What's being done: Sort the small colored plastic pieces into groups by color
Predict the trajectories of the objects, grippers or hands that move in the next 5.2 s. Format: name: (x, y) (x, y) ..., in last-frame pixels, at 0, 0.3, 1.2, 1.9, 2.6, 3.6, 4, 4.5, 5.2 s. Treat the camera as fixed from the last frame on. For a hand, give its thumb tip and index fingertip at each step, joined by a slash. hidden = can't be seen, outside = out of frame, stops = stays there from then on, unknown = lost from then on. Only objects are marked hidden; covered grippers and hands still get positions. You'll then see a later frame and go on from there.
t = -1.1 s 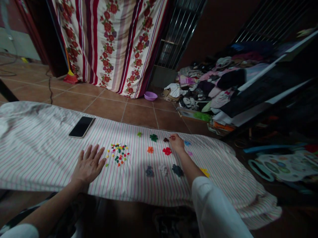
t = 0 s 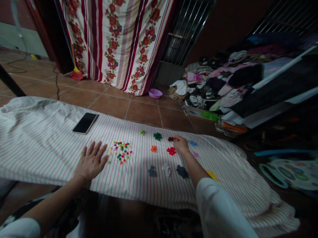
small dark green plastic piece: hidden hidden hidden (121, 149) (121, 149) (161, 136) (160, 137) (160, 136) hidden
right hand: (174, 139)/(172, 139) (175, 139)/(171, 137) (126, 149)/(124, 151) (122, 149)/(122, 150) (124, 148)/(124, 150) (162, 136)/(161, 136) (161, 137)/(160, 136) (161, 137)/(160, 136) (148, 136)/(144, 135)

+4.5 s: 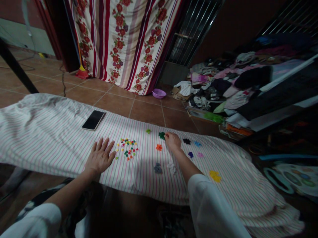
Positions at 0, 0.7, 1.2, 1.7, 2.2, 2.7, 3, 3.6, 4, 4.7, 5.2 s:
small lime green plastic piece: hidden hidden hidden hidden (126, 140) (127, 140) (129, 137) (150, 132) (151, 132) (151, 132) hidden
right hand: (166, 136)/(165, 136) (153, 135)/(150, 134) (130, 143)/(127, 143) (129, 142)/(128, 142) (128, 143)/(126, 143) (129, 143)/(127, 143) (131, 141)/(129, 140) (151, 133)/(148, 132) (153, 132)/(153, 132) (153, 134)/(150, 132) (140, 139)/(135, 138)

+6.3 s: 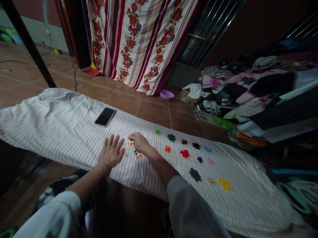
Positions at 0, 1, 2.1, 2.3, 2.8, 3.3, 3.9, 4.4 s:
small white plastic piece: hidden hidden (139, 143) (141, 144) (144, 146) (177, 161) (177, 164) (174, 165)
right hand: (134, 141)/(127, 140) (149, 147)/(144, 144) (141, 146)/(138, 148) (143, 146)/(140, 147) (147, 150)/(143, 148) (179, 165)/(176, 162) (179, 168)/(175, 164) (175, 165)/(173, 164)

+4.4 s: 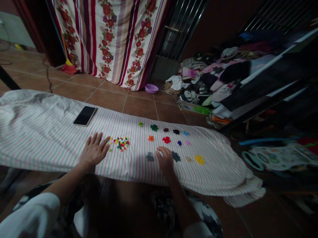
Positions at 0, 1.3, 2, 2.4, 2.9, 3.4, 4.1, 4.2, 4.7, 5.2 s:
small white plastic piece: hidden (123, 139) (123, 138) (132, 139) (162, 148) (162, 149) (160, 152) (159, 153) (159, 153) hidden
right hand: (158, 151)/(157, 150) (125, 139)/(122, 141) (125, 137)/(123, 139) (135, 142)/(132, 141) (164, 150)/(161, 147) (164, 152)/(160, 148) (161, 154)/(158, 151) (161, 154)/(158, 151) (160, 153)/(157, 151) (163, 152)/(159, 148)

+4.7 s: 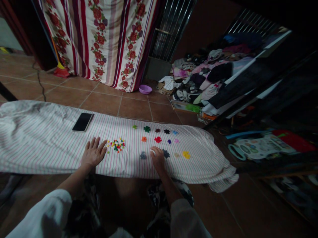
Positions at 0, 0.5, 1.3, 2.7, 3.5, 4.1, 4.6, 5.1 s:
small dark green plastic piece: hidden hidden hidden hidden (118, 144) (136, 129) (148, 127) (148, 128)
right hand: (152, 152)/(150, 150) (154, 150)/(151, 147) (159, 150)/(158, 144) (119, 145)/(118, 145) (120, 143)/(119, 144) (137, 131)/(135, 130) (150, 127)/(148, 126) (150, 128)/(147, 128)

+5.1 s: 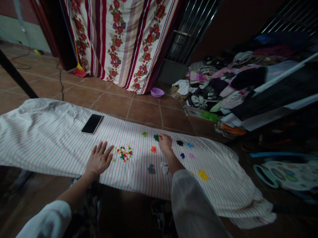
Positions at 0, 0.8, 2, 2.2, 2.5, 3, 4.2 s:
small lime green plastic piece: hidden hidden (132, 154) (135, 150) (138, 143) hidden (147, 135)
right hand: (160, 137)/(158, 136) (137, 151)/(134, 150) (135, 158)/(132, 156) (137, 153)/(134, 151) (139, 146)/(137, 144) unknown

